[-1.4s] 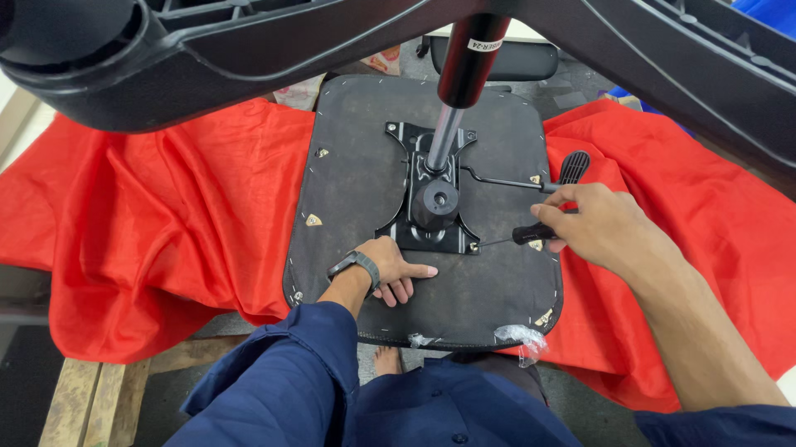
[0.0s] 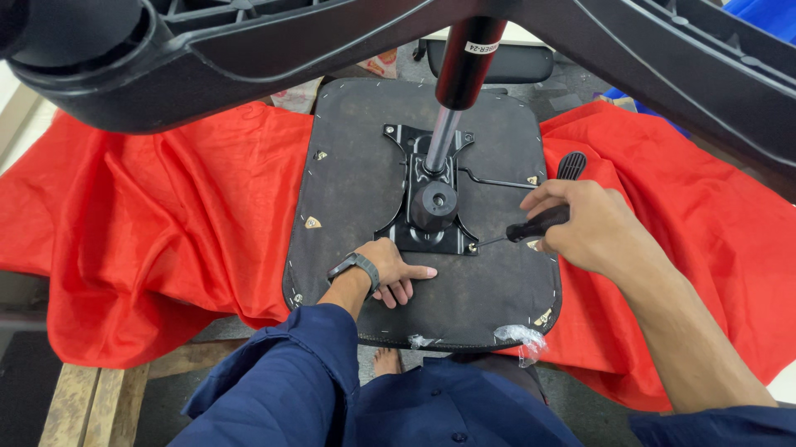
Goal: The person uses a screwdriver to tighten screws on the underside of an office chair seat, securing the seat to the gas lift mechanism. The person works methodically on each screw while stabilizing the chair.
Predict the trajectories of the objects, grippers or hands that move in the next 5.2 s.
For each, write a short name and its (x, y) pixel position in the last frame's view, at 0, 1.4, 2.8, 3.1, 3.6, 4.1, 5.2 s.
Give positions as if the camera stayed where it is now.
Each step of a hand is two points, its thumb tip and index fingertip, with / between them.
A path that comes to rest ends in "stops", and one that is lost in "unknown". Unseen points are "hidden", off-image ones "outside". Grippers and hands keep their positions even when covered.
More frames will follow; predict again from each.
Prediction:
right hand: (537, 245)/(523, 206) (531, 239)/(541, 212) (525, 228)/(532, 204) (522, 240)/(527, 208) (535, 230)/(545, 210) (521, 216)/(530, 212) (519, 235)/(516, 202)

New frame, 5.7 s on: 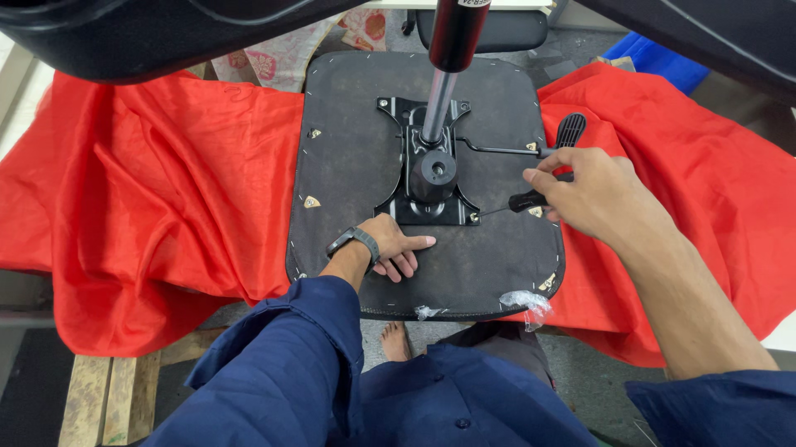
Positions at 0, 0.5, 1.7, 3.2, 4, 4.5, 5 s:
right hand: (531, 177)/(539, 178) (523, 191)/(530, 184) (526, 193)/(541, 178) (518, 192)/(538, 189) (523, 184)/(542, 166) (540, 193)/(544, 174) (532, 183)/(548, 186)

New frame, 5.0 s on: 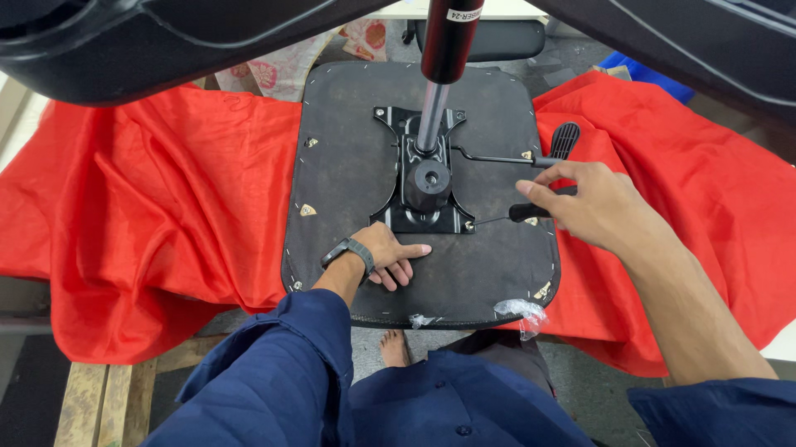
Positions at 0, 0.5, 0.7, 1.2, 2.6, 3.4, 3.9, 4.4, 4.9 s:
right hand: (526, 194)/(543, 197) (533, 226)/(532, 191) (529, 226)/(533, 194) (529, 227)/(534, 195) (528, 223)/(531, 197) (528, 223)/(532, 199) (528, 223)/(533, 198) (538, 186)/(551, 198) (517, 208)/(531, 186)

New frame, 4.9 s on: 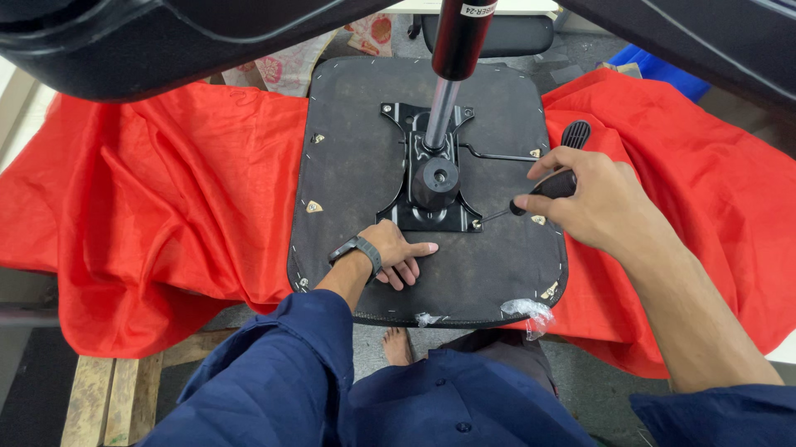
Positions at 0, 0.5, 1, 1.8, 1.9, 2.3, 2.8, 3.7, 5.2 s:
black-handled screwdriver: (529, 201) (526, 187) (529, 168) (382, 144) (376, 144) (381, 159) (377, 166) (358, 167) (364, 171)
left hand: (436, 247)/(411, 273) (535, 191)/(530, 159) (548, 183)/(554, 142) (401, 110)/(388, 85) (392, 111)/(378, 86) (398, 139)/(382, 111) (391, 141)/(374, 115) (358, 136)/(339, 112) (376, 149)/(353, 119)
right hand: (522, 204)/(537, 183) (527, 166)/(536, 149) (578, 164)/(571, 140) (433, 291)/(466, 243) (430, 295)/(462, 243) (425, 303)/(460, 244) stops

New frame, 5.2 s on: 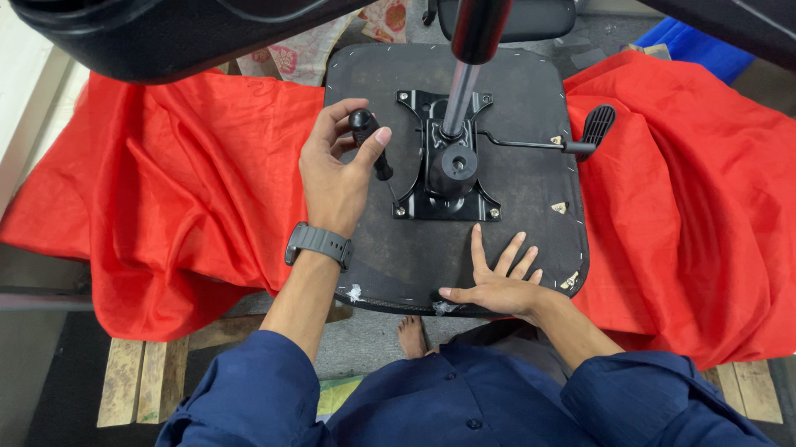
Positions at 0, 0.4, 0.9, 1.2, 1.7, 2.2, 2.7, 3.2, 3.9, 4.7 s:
black-handled screwdriver: (377, 156) (378, 158) (380, 156) (388, 147) (397, 147) (391, 170) (390, 173) (391, 147) (380, 146) (392, 147)
left hand: (388, 133)/(365, 105) (391, 134)/(368, 106) (412, 129)/(396, 127) (423, 124)/(398, 133) (416, 111)/(399, 129) (393, 124)/(414, 160) (369, 117)/(403, 160) (418, 115)/(401, 152) (413, 103)/(410, 157) (410, 120)/(417, 127)
right hand: (440, 290)/(478, 228) (439, 292)/(478, 228) (438, 293)/(477, 228) (439, 294)/(478, 228) (438, 296)/(478, 229) (437, 298)/(475, 230) stops

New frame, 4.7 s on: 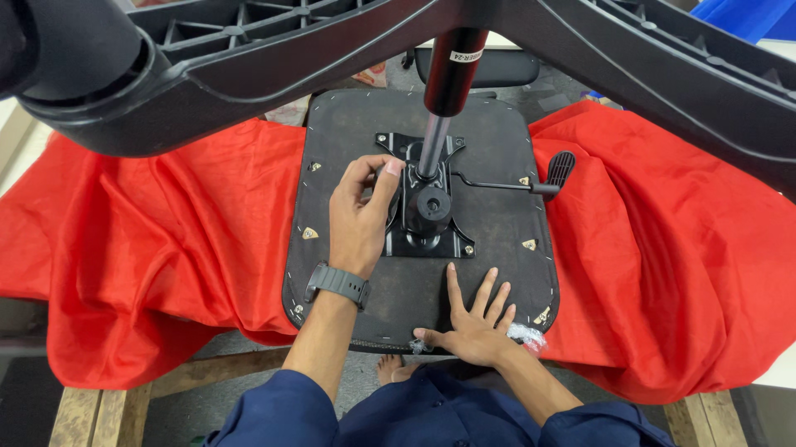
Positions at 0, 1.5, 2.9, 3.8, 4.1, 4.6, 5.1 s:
left hand: (393, 166)/(399, 171) (393, 169)/(376, 175) (396, 161)/(395, 189) (407, 177)/(372, 185) (393, 161)/(382, 175) (401, 174)/(394, 174) (426, 185)/(412, 199)
right hand: (413, 337)/(455, 267) (440, 307)/(447, 271) stops

